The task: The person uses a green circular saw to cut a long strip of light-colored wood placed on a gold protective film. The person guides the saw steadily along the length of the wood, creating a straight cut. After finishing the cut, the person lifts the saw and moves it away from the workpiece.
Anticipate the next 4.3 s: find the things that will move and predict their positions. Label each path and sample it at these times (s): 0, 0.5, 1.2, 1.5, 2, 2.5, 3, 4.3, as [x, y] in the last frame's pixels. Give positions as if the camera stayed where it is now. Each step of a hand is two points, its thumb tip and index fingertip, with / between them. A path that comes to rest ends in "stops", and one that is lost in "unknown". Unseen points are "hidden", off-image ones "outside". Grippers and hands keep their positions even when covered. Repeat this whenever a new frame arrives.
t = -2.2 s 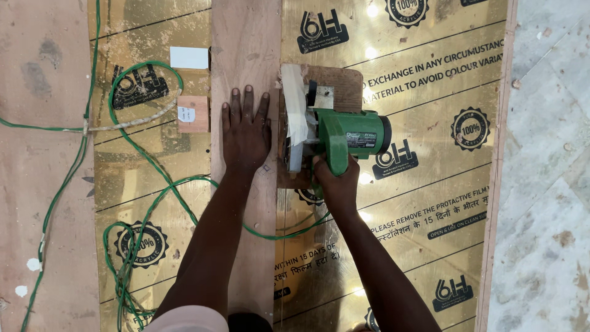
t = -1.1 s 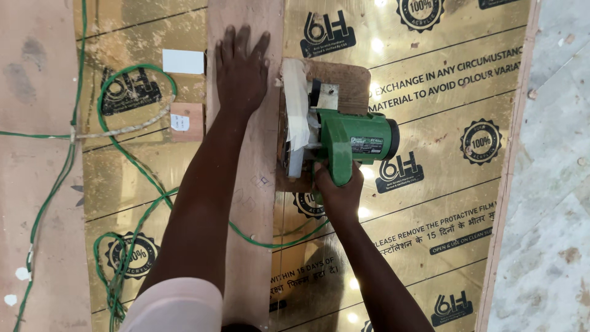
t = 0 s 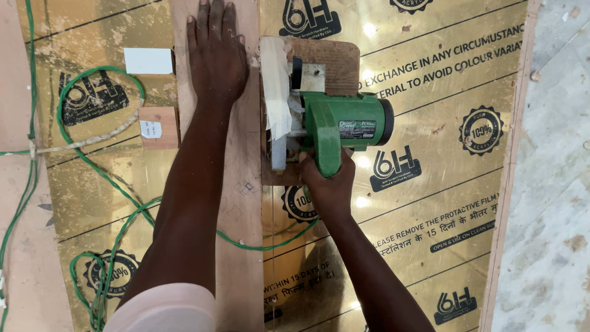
green circular saw: [322, 115] [322, 109] [320, 98] [320, 92] [319, 84] [321, 78] [320, 72] [320, 50]
right hand: [302, 157]/[308, 158] [303, 149]/[308, 150] [303, 136]/[309, 139] [303, 129]/[307, 132] [303, 118]/[308, 121] [304, 110]/[309, 113] [303, 102]/[308, 106] [305, 76]/[309, 81]

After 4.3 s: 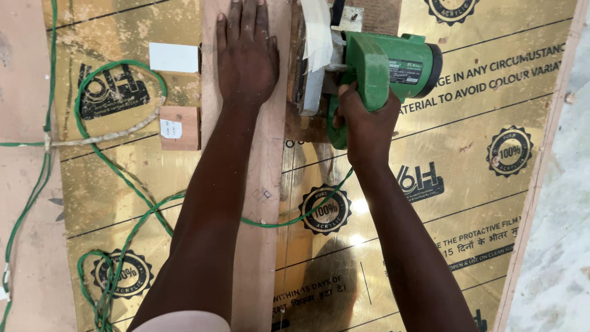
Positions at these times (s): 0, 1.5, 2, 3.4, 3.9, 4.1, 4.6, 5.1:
green circular saw: [362, 61] [365, 39] [365, 27] [367, 11] [369, 7] [369, 7] outside outside
left hand: [273, 37]/outside [272, 37]/outside [272, 37]/outside [272, 39]/[259, 0] [272, 39]/[260, 1] [268, 25]/[260, 1] outside outside
right hand: [343, 88]/[346, 93] [346, 62]/[347, 71] [347, 54]/[347, 63] [350, 31]/[349, 41] [351, 23]/[351, 33] stops

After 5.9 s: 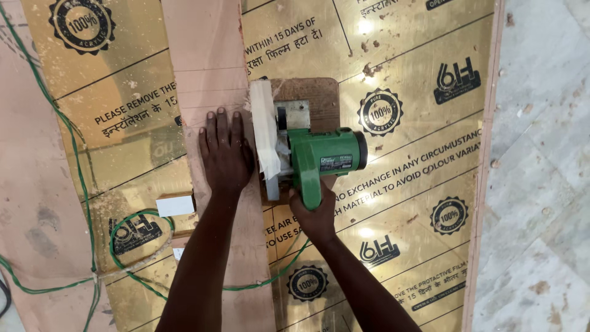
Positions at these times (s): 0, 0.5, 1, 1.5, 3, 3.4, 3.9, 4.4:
green circular saw: [304, 148] [304, 142] [303, 144] [305, 144] [302, 129] [303, 125] [302, 121] [301, 116]
left hand: [244, 141]/[235, 112] [242, 135]/[234, 107] [241, 142]/[232, 112] [243, 143]/[232, 114] [236, 90]/[221, 56] stops
right hand: [293, 193]/[298, 193] [292, 192]/[298, 191] [292, 193]/[296, 193] [292, 186]/[296, 187] [290, 173]/[296, 172] [290, 169]/[297, 169] [291, 165]/[296, 165] [290, 160]/[295, 159]

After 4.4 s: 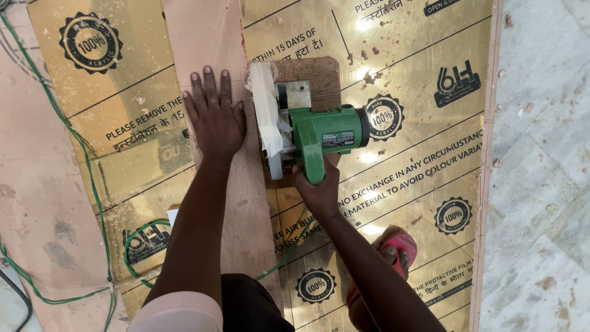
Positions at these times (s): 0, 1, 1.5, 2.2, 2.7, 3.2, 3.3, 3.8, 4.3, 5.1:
green circular saw: [305, 127] [304, 121] [307, 123] [306, 120] [305, 111] [304, 103] [304, 100] [304, 95] [303, 92] [302, 82]
green power cord: [135, 274] [135, 274] [135, 274] [158, 197] [161, 110] [166, 101] [166, 100] [166, 100] [157, 89] [144, 104]
left hand: [240, 103]/[224, 72] [241, 103]/[224, 72] [274, 233]/[264, 194] [139, 195]/[149, 183] [228, 108]/[205, 79] [230, 101]/[207, 73] [230, 101]/[208, 73] [230, 101]/[209, 71] [210, 83]/[204, 69] [225, 35]/[214, 0]
right hand: [296, 170]/[301, 169] [295, 162]/[300, 161] [296, 156]/[299, 154] [294, 149]/[299, 150] [294, 146]/[298, 145] [294, 145]/[298, 142] [294, 143]/[298, 141] [292, 139]/[297, 138] [293, 136]/[298, 134] [292, 129]/[295, 126]

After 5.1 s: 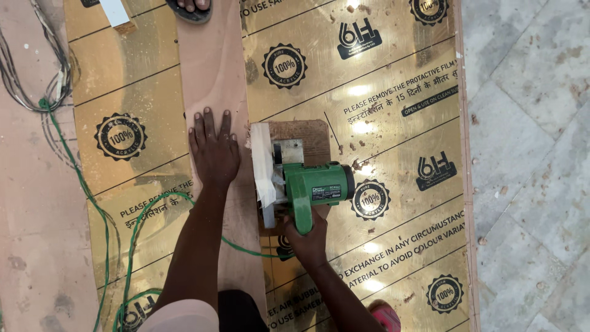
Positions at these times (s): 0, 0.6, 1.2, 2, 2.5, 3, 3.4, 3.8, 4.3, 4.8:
green circular saw: [297, 180] [296, 174] [295, 168] [295, 161] [295, 157] [295, 151] [295, 146] [295, 143] [293, 135] [294, 132]
right hand: [287, 220]/[290, 217] [287, 213]/[289, 211] [286, 204]/[289, 203] [286, 197]/[288, 196] [283, 191]/[288, 193] [283, 184]/[287, 186] [282, 179]/[286, 181] [282, 174]/[286, 178] [282, 167]/[286, 170] [282, 163]/[286, 166]

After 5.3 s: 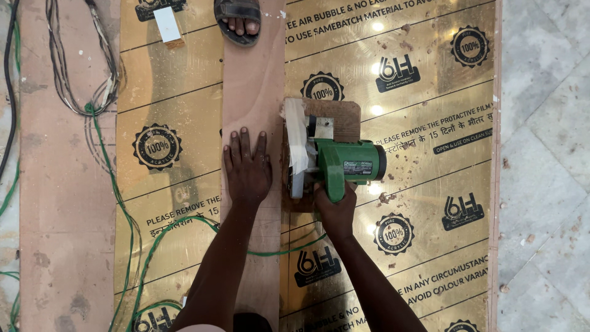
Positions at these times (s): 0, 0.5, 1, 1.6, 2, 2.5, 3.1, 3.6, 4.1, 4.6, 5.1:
green circular saw: [330, 156] [331, 152] [330, 147] [331, 142] [332, 138] [332, 134] [332, 128] [332, 124] [332, 119] [332, 114] [332, 108]
right hand: [316, 186]/[319, 190] [316, 182]/[319, 184] [316, 176]/[319, 178] [316, 169]/[320, 172] [317, 166]/[320, 169] [317, 161]/[320, 163] [317, 154]/[320, 157] [318, 148]/[320, 151] [318, 143]/[320, 144] [319, 136]/[320, 139] [318, 130]/[321, 132]

